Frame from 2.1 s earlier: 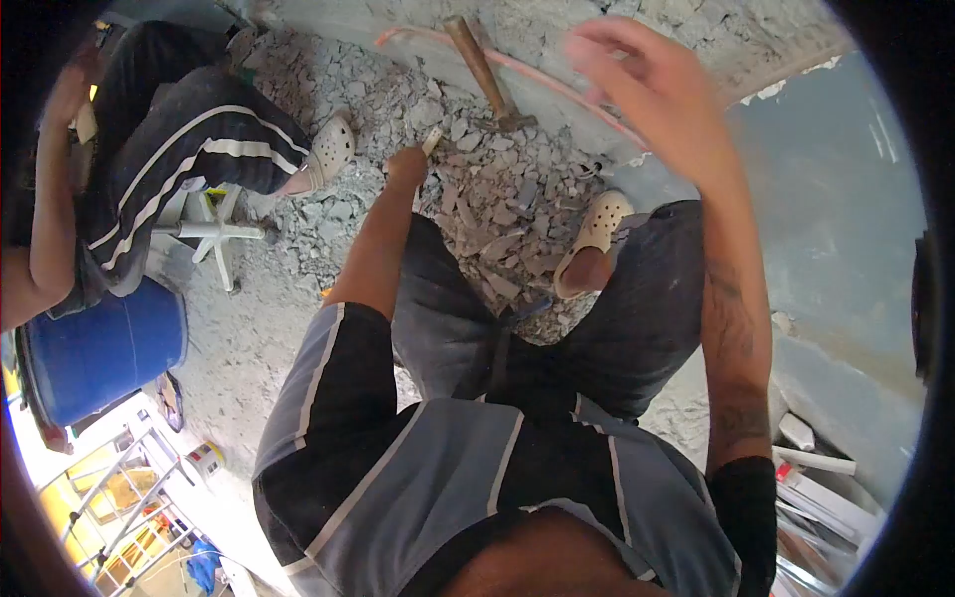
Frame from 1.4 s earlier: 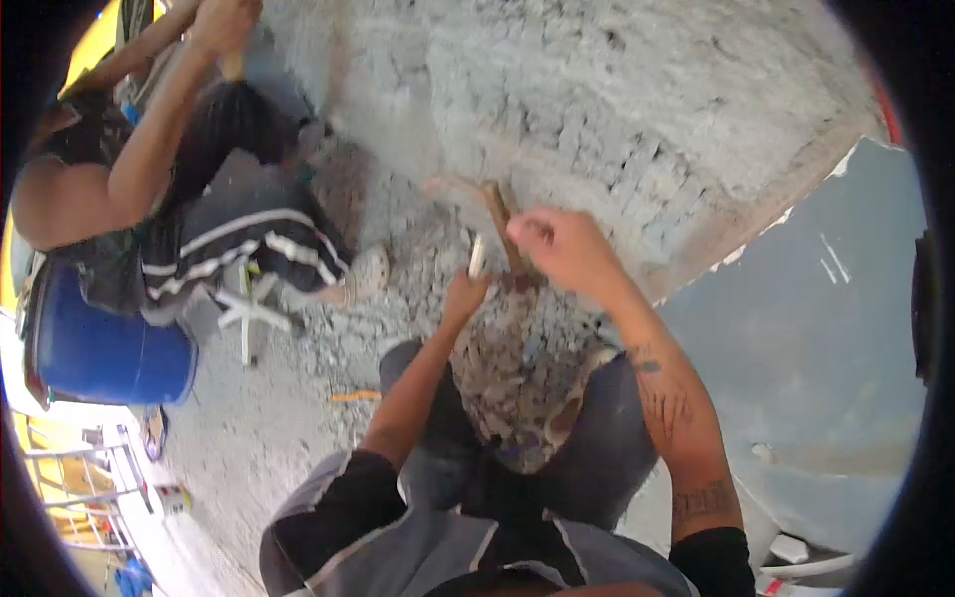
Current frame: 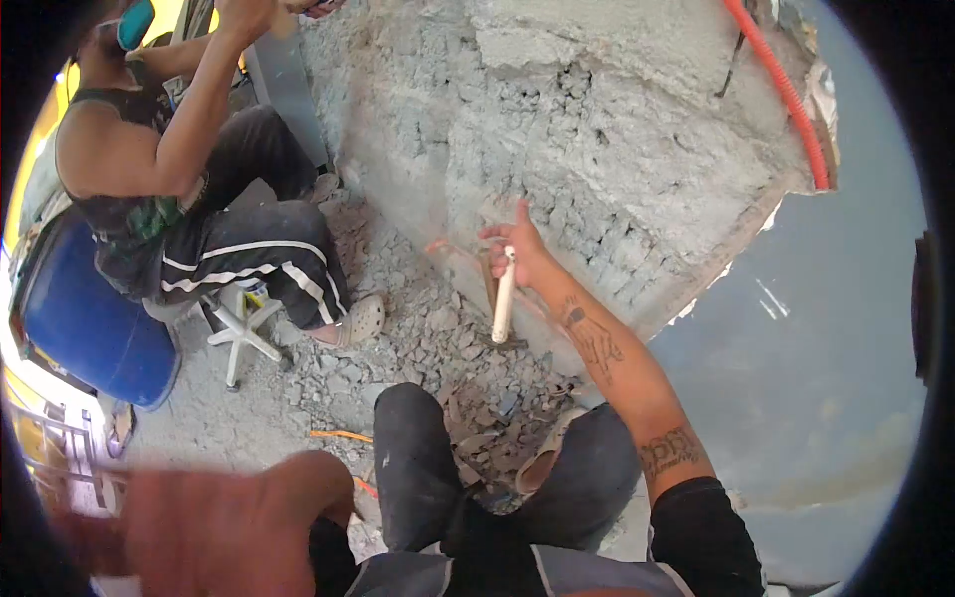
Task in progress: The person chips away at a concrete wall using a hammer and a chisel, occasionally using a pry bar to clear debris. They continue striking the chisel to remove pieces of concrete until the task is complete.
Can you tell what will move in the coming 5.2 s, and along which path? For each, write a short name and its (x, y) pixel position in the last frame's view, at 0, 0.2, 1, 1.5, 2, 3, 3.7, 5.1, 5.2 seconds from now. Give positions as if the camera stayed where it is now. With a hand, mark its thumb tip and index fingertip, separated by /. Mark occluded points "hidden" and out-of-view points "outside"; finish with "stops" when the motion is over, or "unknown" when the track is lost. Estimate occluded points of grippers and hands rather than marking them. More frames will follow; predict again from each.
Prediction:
claw hammer with wooden handle: (491, 296) (491, 296) (491, 296) (491, 296) (491, 296) (491, 296) (491, 296) (502, 400) (497, 409)
white-handled chisel: (504, 298) (520, 311) (523, 304) (700, 304) hidden hidden (438, 309) (442, 318) (427, 329)
right hand: (524, 196)/(484, 235) (552, 220)/(508, 251) (572, 213)/(522, 236) (853, 459)/(879, 380) unknown

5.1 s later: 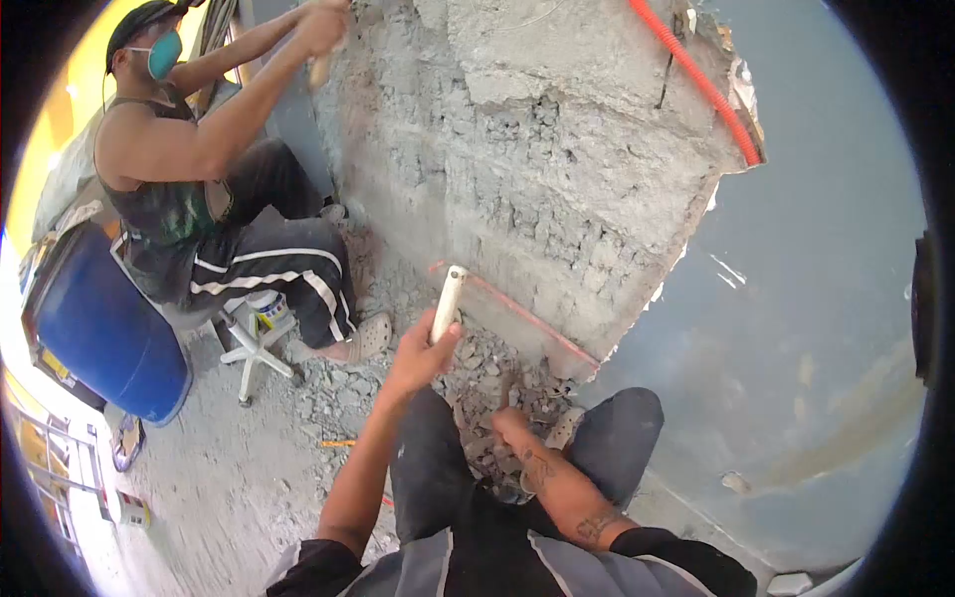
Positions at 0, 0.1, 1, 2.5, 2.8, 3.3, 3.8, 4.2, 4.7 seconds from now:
claw hammer with wooden handle: (503, 403) (499, 410) (625, 267) (538, 54) (535, 46) (545, 63) (598, 208) (608, 172) (580, 166)
white-handled chisel: (446, 306) (434, 316) (468, 127) (503, 101) (506, 101) (498, 108) (514, 125) (515, 117) (514, 112)
left hand: (458, 324)/(455, 323) (447, 332)/(443, 332) (472, 134)/(475, 156) (507, 113)/(497, 119) (508, 110)/(499, 120) (501, 117)/(492, 126) (511, 144)/(496, 137) (510, 133)/(495, 120) (509, 129)/(496, 115)
right hand: (495, 416)/(495, 417) (485, 412)/(484, 416) (615, 310)/(598, 311) (534, 74)/(556, 92) (535, 66)/(567, 90) (547, 81)/(573, 111) (595, 219)/(571, 243) (596, 186)/(566, 201) (566, 171)/(556, 185)

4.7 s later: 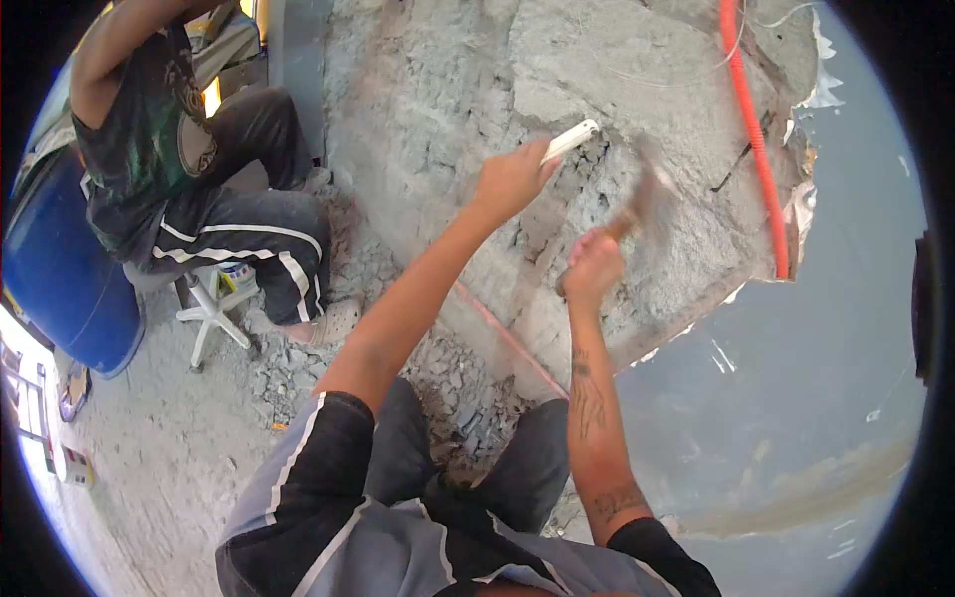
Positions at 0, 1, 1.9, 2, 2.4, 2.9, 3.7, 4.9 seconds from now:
claw hammer with wooden handle: (621, 224) (659, 231) (551, 244) (565, 248) (664, 180) (609, 134) (610, 138) (611, 238)
white-handled chisel: (567, 142) (564, 139) (498, 199) (503, 199) (540, 118) (554, 126) (553, 133) (535, 180)
left hand: (557, 159)/(546, 138) (557, 158)/(539, 146) (501, 202)/(482, 206) (512, 210)/(493, 217) (542, 127)/(531, 134) (553, 138)/(542, 146) (554, 147)/(539, 152) (535, 195)/(508, 197)
right hand: (609, 230)/(587, 232) (648, 232)/(606, 241) (556, 257)/(532, 286) (571, 262)/(542, 287) (657, 204)/(634, 217) (618, 153)/(636, 165) (619, 141)/(634, 153) (610, 244)/(598, 274)

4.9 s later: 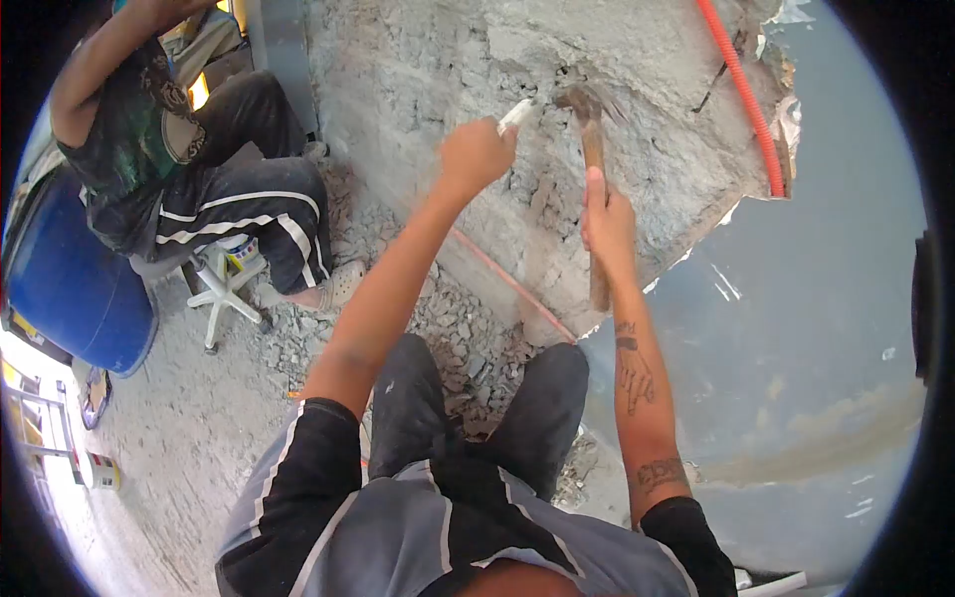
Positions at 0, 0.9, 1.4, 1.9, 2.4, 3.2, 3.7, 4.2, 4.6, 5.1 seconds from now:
claw hammer with wooden handle: (594, 164) (632, 174) (643, 202) (594, 211) (586, 122) (641, 163) (642, 187) (601, 153) (614, 162) (629, 172)
white-handled chisel: (513, 116) (536, 90) (521, 97) (530, 80) (524, 77) (522, 78) (522, 78) (522, 78) (509, 97) (527, 71)
left hand: (514, 130)/(490, 136) (532, 106)/(513, 98) (521, 113)/(502, 111) (525, 98)/(506, 91) (519, 91)/(503, 88) (521, 92)/(501, 93) (522, 91)/(500, 95) (524, 91)/(503, 98) (514, 107)/(497, 114) (526, 86)/(508, 90)
right hand: (593, 169)/(586, 202) (619, 180)/(586, 172) (630, 223)/(591, 185) (596, 229)/(556, 218) (565, 140)/(559, 161) (604, 135)/(569, 159) (629, 176)/(584, 155) (564, 146)/(549, 151) (606, 175)/(561, 182) (627, 185)/(583, 186)

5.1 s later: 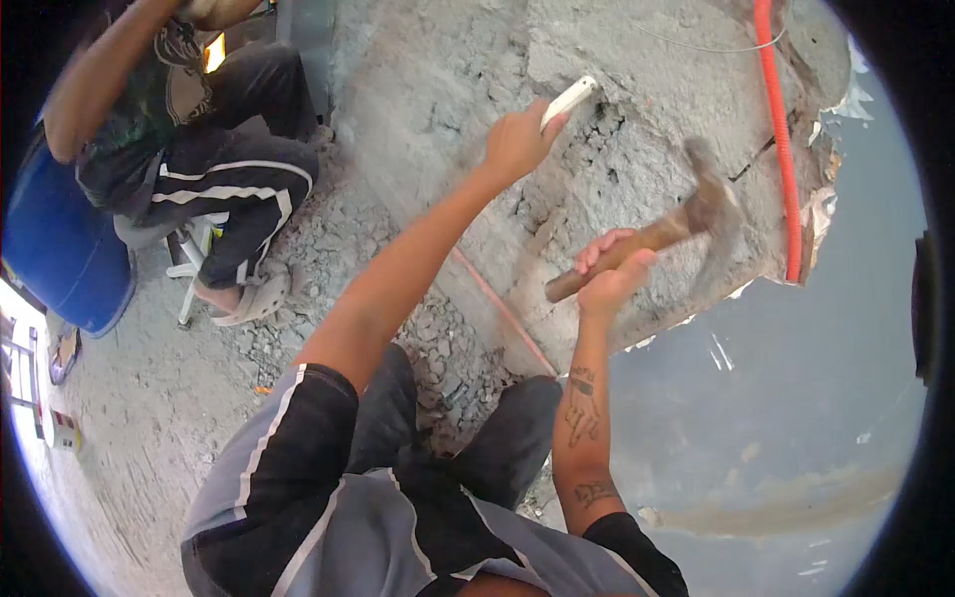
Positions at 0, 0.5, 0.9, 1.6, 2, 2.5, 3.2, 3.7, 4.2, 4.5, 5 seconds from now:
claw hammer with wooden handle: (657, 236) (601, 157) (657, 224) (673, 192) (612, 171) (614, 146) (705, 240) (529, 386) (514, 385) (577, 328) (731, 222)
white-handled chisel: (567, 100) (559, 100) (556, 101) (552, 99) (552, 98) (549, 99) (519, 145) (377, 309) (396, 350) (539, 136) (598, 92)
left hand: (564, 116)/(542, 116) (556, 114)/(535, 113) (555, 112)/(534, 114) (553, 109)/(531, 114) (553, 109)/(533, 118) (553, 109)/(532, 119) (523, 148)/(500, 160) (369, 315)/(358, 309) (399, 360)/(383, 361) (528, 157)/(516, 167) (593, 110)/(576, 110)
right hand: (655, 251)/(605, 238) (623, 188)/(587, 177) (644, 240)/(600, 193) (658, 194)/(601, 203) (614, 167)/(588, 203) (602, 155)/(590, 179) (712, 273)/(638, 241) (520, 389)/(519, 405) (505, 388)/(506, 406) (576, 341)/(563, 348) (714, 248)/(685, 249)

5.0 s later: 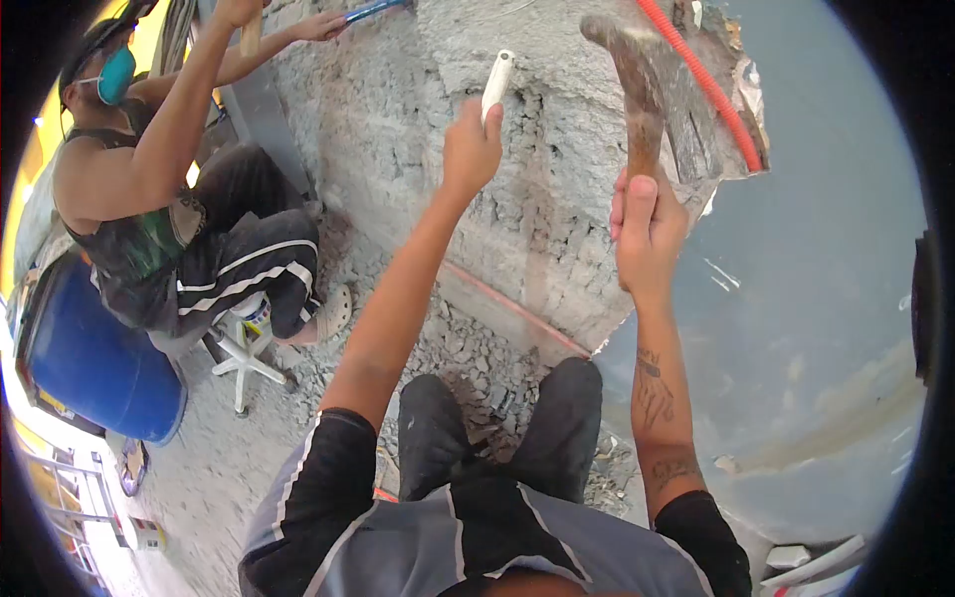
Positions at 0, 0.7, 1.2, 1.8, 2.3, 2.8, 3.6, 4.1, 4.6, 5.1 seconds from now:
claw hammer with wooden handle: (643, 142) (524, 126) (547, 119) (538, 106) (500, 107) (560, 359) (551, 371) (553, 372) (539, 366) (560, 379)
white-handled chisel: (495, 87) (509, 84) (498, 102) (508, 85) (508, 90) (478, 350) hidden hidden hidden hidden
left hand: (497, 105)/(487, 110) (517, 129)/(504, 120) (513, 126)/(493, 114) (518, 123)/(497, 109) (507, 127)/(488, 116) (485, 359)/(463, 356) unknown
right hand: (632, 174)/(616, 188) (537, 143)/(557, 146) (529, 129)/(552, 155) (524, 122)/(552, 146) (503, 137)/(533, 153) (545, 363)/(555, 369) (550, 392)/(546, 379) (539, 403)/(544, 382) (520, 390)/(521, 388) (550, 395)/(560, 426)

